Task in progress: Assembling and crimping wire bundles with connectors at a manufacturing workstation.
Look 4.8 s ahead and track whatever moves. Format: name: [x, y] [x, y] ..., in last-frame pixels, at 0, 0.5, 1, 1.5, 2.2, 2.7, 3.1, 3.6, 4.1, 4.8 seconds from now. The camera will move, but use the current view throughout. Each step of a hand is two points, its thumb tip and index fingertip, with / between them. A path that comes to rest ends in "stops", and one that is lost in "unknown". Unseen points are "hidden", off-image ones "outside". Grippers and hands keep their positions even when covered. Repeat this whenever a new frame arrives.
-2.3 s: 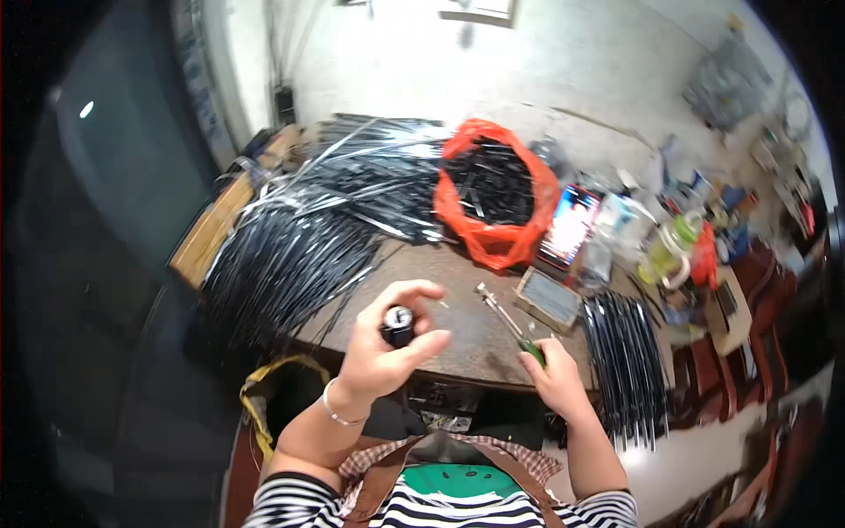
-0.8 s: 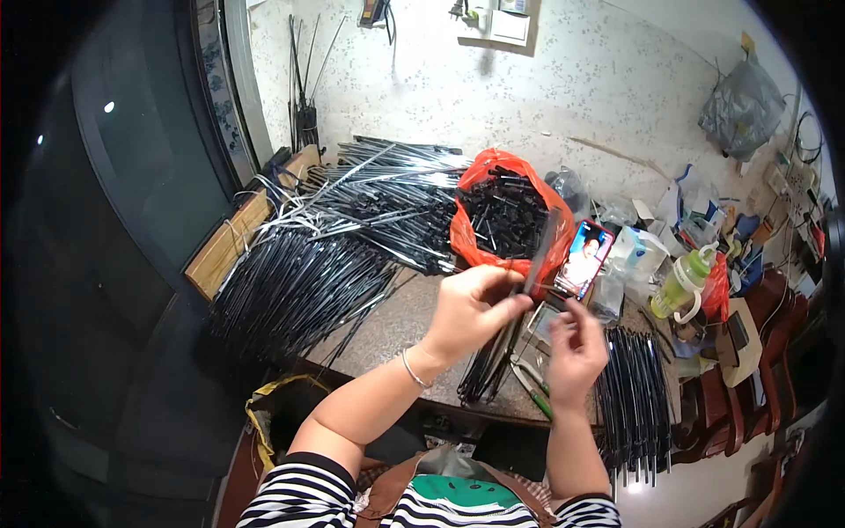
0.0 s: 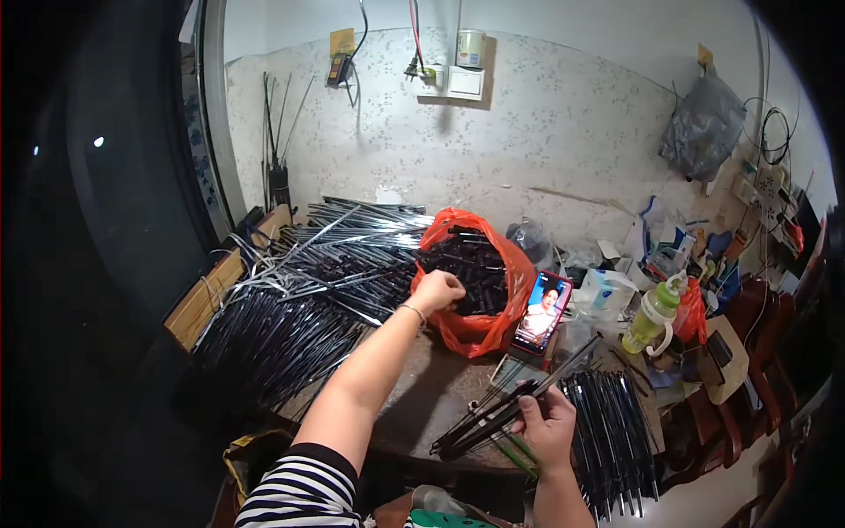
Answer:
umbrella frame with metal shaft and black ribs: [508, 407] [471, 377] [489, 400] [442, 402] [431, 402] [485, 421] [472, 419] [467, 418] [445, 401] [431, 414]
black plastic runner sleeve: hidden [512, 246] [523, 354] [459, 341] [435, 384] [497, 409] [487, 404] [478, 404] [449, 389] [431, 406]
left hand: [472, 303]/[472, 300] [504, 318]/[509, 306] [490, 398]/[480, 314] [460, 386]/[443, 358] [439, 416]/[435, 386] [472, 423]/[474, 416] [472, 428]/[470, 417] [478, 424]/[492, 401] [454, 418]/[449, 382] [461, 437]/[455, 408]
right hand: [529, 409]/[530, 407] [476, 400]/[485, 398] [517, 388]/[537, 384] [467, 411]/[474, 393] [453, 427]/[453, 407] [500, 434]/[508, 408] [490, 431]/[507, 414] [494, 424]/[501, 413] [467, 420]/[474, 415] [457, 428]/[461, 420]

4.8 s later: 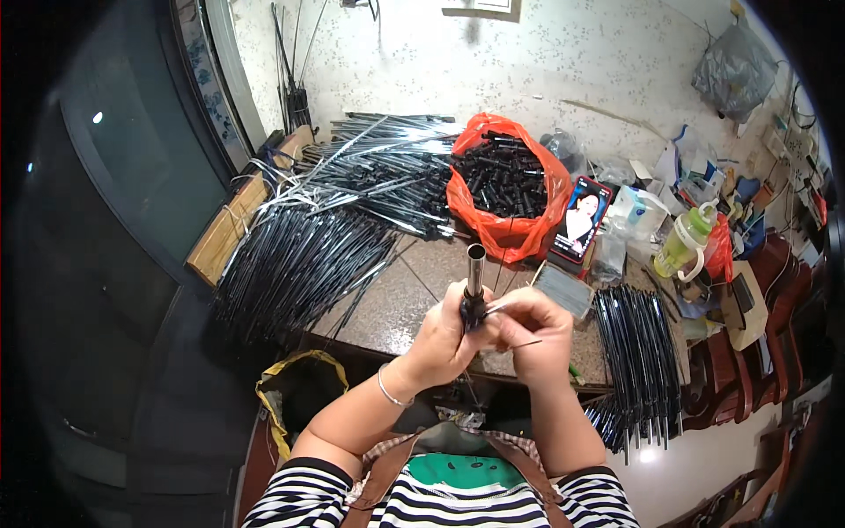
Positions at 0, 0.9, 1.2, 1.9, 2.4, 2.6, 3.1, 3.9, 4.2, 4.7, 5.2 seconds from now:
green-handled pliers: [574, 374] [574, 374] [574, 374] [508, 342] [500, 374] [508, 352] [497, 381] [483, 376] [493, 359] [511, 325] [533, 339]
umbrella frame with metal shaft and black ribs: [473, 317] [463, 316] [404, 307] [419, 305] [440, 309] [419, 303] [433, 306] [434, 308] [434, 314] [390, 306] [487, 319]
black plastic runner sleeve: [473, 308] [462, 312] [399, 297] [419, 295] [441, 303] [422, 295] [435, 297] [432, 301] [433, 307] [381, 295] hidden
left hand: [505, 341]/[497, 310] [508, 320]/[501, 270] [460, 324]/[460, 279] [485, 359]/[471, 276] [504, 362]/[485, 324] [481, 323]/[476, 309] [490, 370]/[480, 320] [511, 338]/[487, 331] [503, 339]/[489, 319] [429, 306]/[453, 289] [430, 277]/[492, 268]
right hand: [500, 331]/[504, 322] [510, 376]/[522, 368] [557, 389]/[572, 352] [559, 397]/[562, 383] [530, 428]/[517, 392] [549, 388]/[548, 367] [527, 443]/[513, 429] [494, 436]/[489, 435] [503, 399]/[503, 401] [525, 361]/[543, 357] [514, 394]/[536, 341]

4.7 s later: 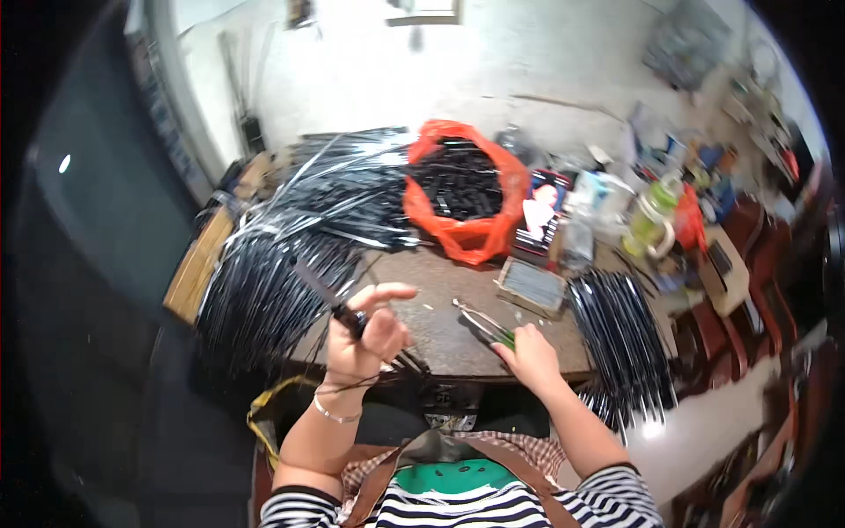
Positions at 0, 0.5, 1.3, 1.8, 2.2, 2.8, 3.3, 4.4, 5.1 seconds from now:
green-handled pliers: [486, 326] [511, 336] [511, 336] [497, 322] [522, 320] [516, 343] stops
umbrella frame with metal shaft and black ribs: [359, 327] [458, 325] [607, 328] hidden hidden hidden hidden hidden hidden
bunch of black umbrella ribs: hidden hidden [340, 318] [351, 312] [327, 224] [510, 319] [479, 337] [451, 332] [386, 302]
left hand: [396, 323]/[420, 302] [393, 294]/[456, 276] [385, 323]/[349, 307] [359, 321]/[360, 317] [352, 242]/[334, 246] [527, 354]/[527, 321] [480, 399]/[483, 406] [430, 390]/[439, 386] [402, 279]/[413, 268]
right hand: [505, 359]/[524, 353] [498, 394]/[512, 339] [637, 313]/[646, 307] [523, 355]/[520, 338] [549, 351]/[544, 335] [503, 324]/[519, 259] [512, 248]/[509, 230] [509, 417]/[510, 432] [462, 437]/[464, 439]

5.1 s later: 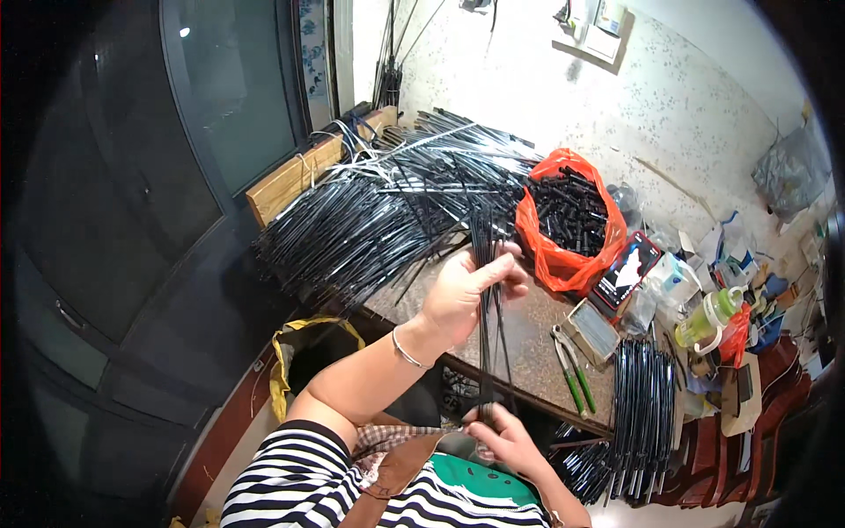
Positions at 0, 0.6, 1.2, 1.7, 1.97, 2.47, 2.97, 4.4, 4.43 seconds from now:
bunch of black umbrella ribs: [486, 284] [435, 229] [396, 181] [508, 339] [534, 355] [517, 346] [515, 347] stops
left hand: [515, 269]/[525, 264] [459, 182]/[480, 189] [418, 174]/[436, 184] [498, 409]/[500, 414] [521, 431]/[528, 421] [525, 375]/[530, 369] [531, 374]/[542, 371] [545, 364]/[554, 360] [545, 365]/[553, 360]
right hand: [483, 437]/[482, 440] [535, 417]/[523, 422] [458, 394]/[451, 400] [529, 321]/[533, 276] [571, 315]/[550, 322] [557, 340]/[570, 317] [555, 361]/[552, 319] [572, 362]/[573, 350] [567, 365]/[568, 350]

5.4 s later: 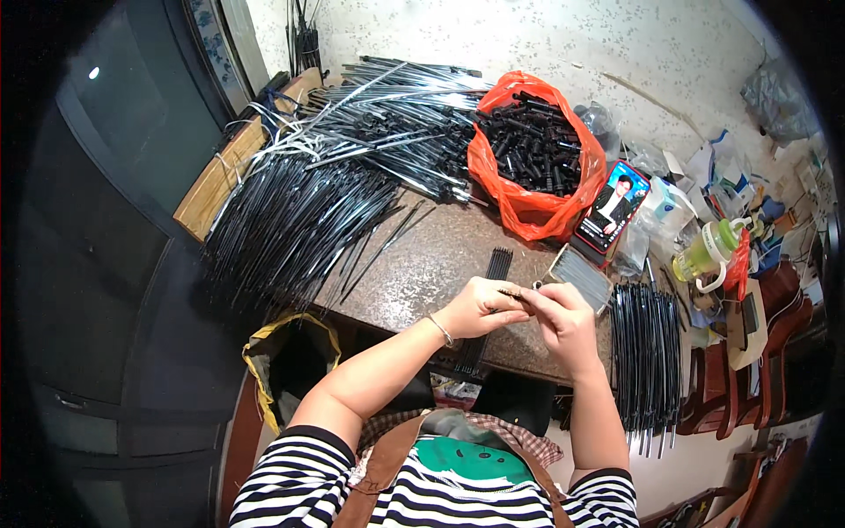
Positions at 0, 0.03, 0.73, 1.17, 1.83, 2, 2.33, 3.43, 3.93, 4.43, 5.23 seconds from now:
bunch of black umbrella ribs: [483, 313] [483, 312] [480, 336] [478, 366] [423, 379] [421, 383] [421, 387] [426, 387] [428, 389] [432, 385] [579, 306]
thin metal binding wire: hidden hidden hidden hidden [377, 438] [374, 448] [366, 449] [380, 448] [381, 449] [394, 436] [650, 304]
left hand: [532, 332]/[537, 326] [531, 333]/[536, 327] [476, 428]/[523, 394] [481, 418]/[509, 379] [442, 400]/[464, 378] [438, 408]/[461, 381] [434, 400]/[461, 386] [447, 406]/[465, 388] [447, 401]/[467, 387] [450, 411]/[475, 383] [390, 155]/[377, 161]
right hand: [545, 325]/[537, 307] [543, 326]/[536, 306] [491, 326]/[484, 295] [505, 328]/[498, 310] [547, 333]/[543, 321] [517, 365]/[513, 350] [515, 378]/[514, 363] [516, 374]/[515, 362] [508, 358]/[506, 350] [513, 356]/[511, 348] [639, 317]/[613, 282]

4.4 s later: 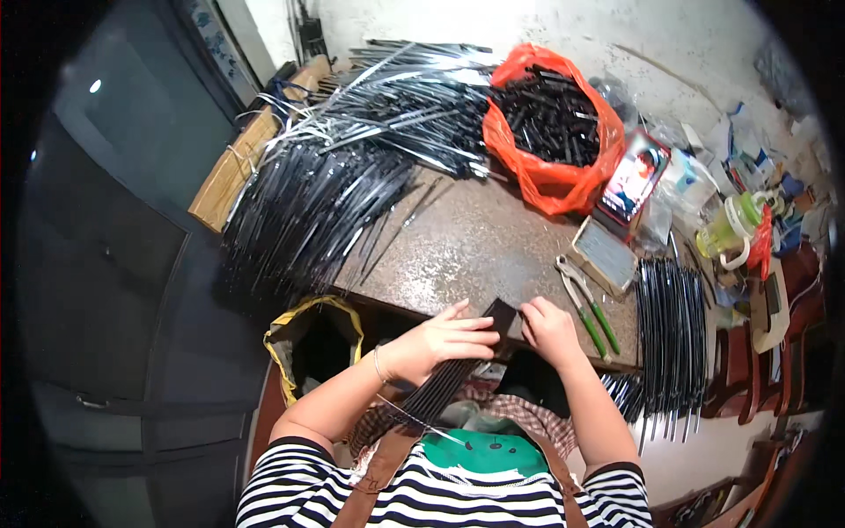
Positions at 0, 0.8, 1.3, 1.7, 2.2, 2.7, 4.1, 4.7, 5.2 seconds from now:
bunch of black umbrella ribs: [456, 367] [602, 283] [604, 255] [592, 266] [601, 309] [547, 329] [558, 274] [563, 277] [549, 261]
metal umbrella shaft with black cap: hidden [404, 134] [437, 134] [457, 171] [499, 274] [506, 334] [562, 251] [579, 258] [562, 226]
thin metal binding wire: [417, 420] [674, 281] [626, 193] [607, 203] [584, 234] [557, 269] [559, 202] [635, 223] hidden
left hand: [473, 393]/[499, 365] [405, 138]/[393, 144] [473, 176]/[482, 167] [424, 88]/[424, 48] [541, 224]/[548, 161] [541, 316]/[537, 254] [576, 237]/[606, 208] [598, 244]/[625, 224] [589, 236]/[585, 180]
right hand: [537, 337]/[535, 328] [663, 295]/[636, 258] [661, 235]/[648, 205] [645, 244]/[630, 213] [658, 274]/[643, 217] [580, 297]/[560, 274] [619, 259]/[640, 198] [650, 256]/[649, 189] [612, 234]/[612, 195]

